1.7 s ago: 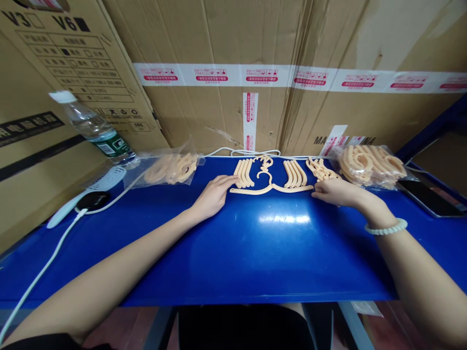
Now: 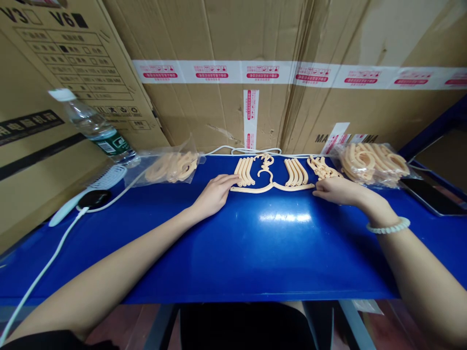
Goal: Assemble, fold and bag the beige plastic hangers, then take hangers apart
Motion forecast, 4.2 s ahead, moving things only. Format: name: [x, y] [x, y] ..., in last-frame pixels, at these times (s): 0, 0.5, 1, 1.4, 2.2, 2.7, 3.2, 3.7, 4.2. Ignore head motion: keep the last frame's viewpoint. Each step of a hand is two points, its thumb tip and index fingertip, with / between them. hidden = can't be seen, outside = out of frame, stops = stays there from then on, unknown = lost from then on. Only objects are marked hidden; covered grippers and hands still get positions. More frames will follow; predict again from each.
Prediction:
beige plastic hanger arm: [238, 170] [238, 170] [238, 170] [235, 170] [267, 182] [249, 184] [238, 201] [239, 205] [241, 206]
beige plastic hanger hook: hidden hidden hidden [267, 162] [286, 176] [287, 171] [276, 190] stops
left hand: [228, 186]/[243, 182] [225, 188]/[244, 181] [226, 186]/[243, 180] [228, 184]/[241, 180] [261, 202]/[266, 204] [261, 207]/[256, 194] [260, 210]/[254, 211] [261, 213]/[257, 216] [263, 213]/[258, 217]
right hand: [314, 193]/[325, 199] [311, 185]/[317, 189] [276, 163]/[268, 158] [268, 161]/[262, 162] [289, 172]/[285, 168] [280, 189]/[283, 181] [271, 202]/[269, 205] [270, 203]/[271, 205] [267, 204]/[271, 206]

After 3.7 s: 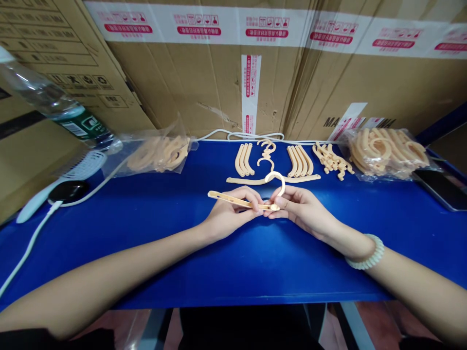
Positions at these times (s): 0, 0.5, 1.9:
beige plastic hanger arm: [237, 201] [239, 203] [244, 183]
left hand: [262, 210]/[257, 213] [264, 210]/[258, 214] [269, 209]/[258, 199]

